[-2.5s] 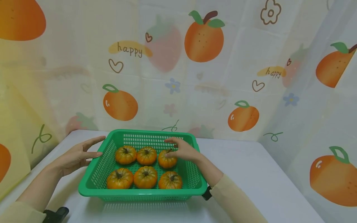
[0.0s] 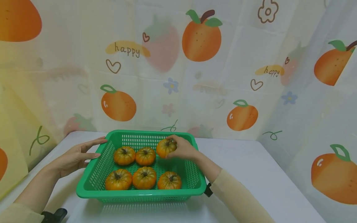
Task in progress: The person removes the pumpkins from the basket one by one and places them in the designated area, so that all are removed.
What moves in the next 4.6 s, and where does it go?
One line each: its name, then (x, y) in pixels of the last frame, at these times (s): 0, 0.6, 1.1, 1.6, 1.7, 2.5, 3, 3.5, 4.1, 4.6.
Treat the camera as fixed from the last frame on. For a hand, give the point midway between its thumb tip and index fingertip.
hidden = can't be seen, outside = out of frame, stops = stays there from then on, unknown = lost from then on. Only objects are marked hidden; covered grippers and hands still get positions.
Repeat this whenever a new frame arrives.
small orange pumpkin: (166, 148) (177, 136) (190, 132) (202, 132) (203, 133) (214, 143) (213, 149) stops
right hand: (163, 147) (172, 135) (185, 131) (198, 131) (200, 131) (211, 142) (209, 147) (209, 149) (209, 149) (211, 145)

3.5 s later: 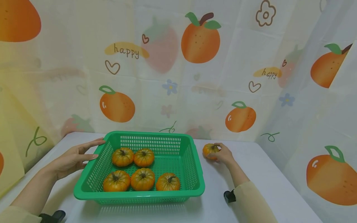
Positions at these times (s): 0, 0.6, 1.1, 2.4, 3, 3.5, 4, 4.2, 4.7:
right hand: (207, 150) (207, 150) (209, 147) (198, 113) (176, 115) (157, 121) (144, 136) (141, 141) (138, 149)

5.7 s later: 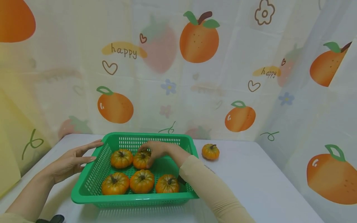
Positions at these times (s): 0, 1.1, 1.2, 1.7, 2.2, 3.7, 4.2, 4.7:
small orange pumpkin: (143, 160) (147, 154) (147, 153) (157, 141) (169, 134) (214, 133) (221, 137) (227, 142)
right hand: (139, 159) (143, 152) (144, 150) (153, 140) (165, 132) (209, 132) (218, 136) (222, 139)

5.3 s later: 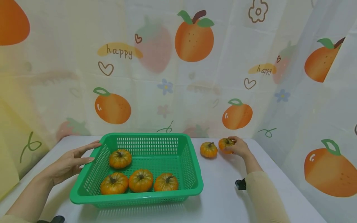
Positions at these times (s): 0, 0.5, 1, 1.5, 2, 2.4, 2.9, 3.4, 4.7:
right hand: (222, 143) (222, 146) (221, 147) (222, 146) (223, 140) (220, 130) (207, 120) (191, 114) (144, 118)

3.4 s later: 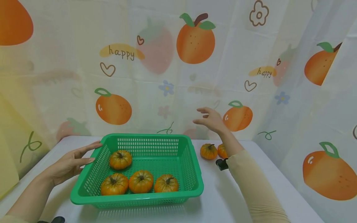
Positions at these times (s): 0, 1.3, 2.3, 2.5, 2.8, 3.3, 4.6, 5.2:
right hand: (192, 115) (145, 119) (119, 136) (118, 140) (116, 145) (116, 151) (118, 160) (123, 153)

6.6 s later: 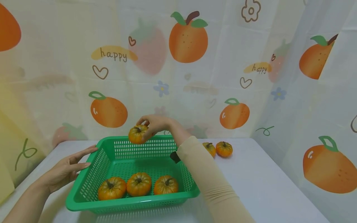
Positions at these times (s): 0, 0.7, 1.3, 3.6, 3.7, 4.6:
small orange pumpkin: (139, 134) (161, 128) (177, 128) hidden hidden (243, 145)
right hand: (136, 132) (158, 126) (175, 127) unknown

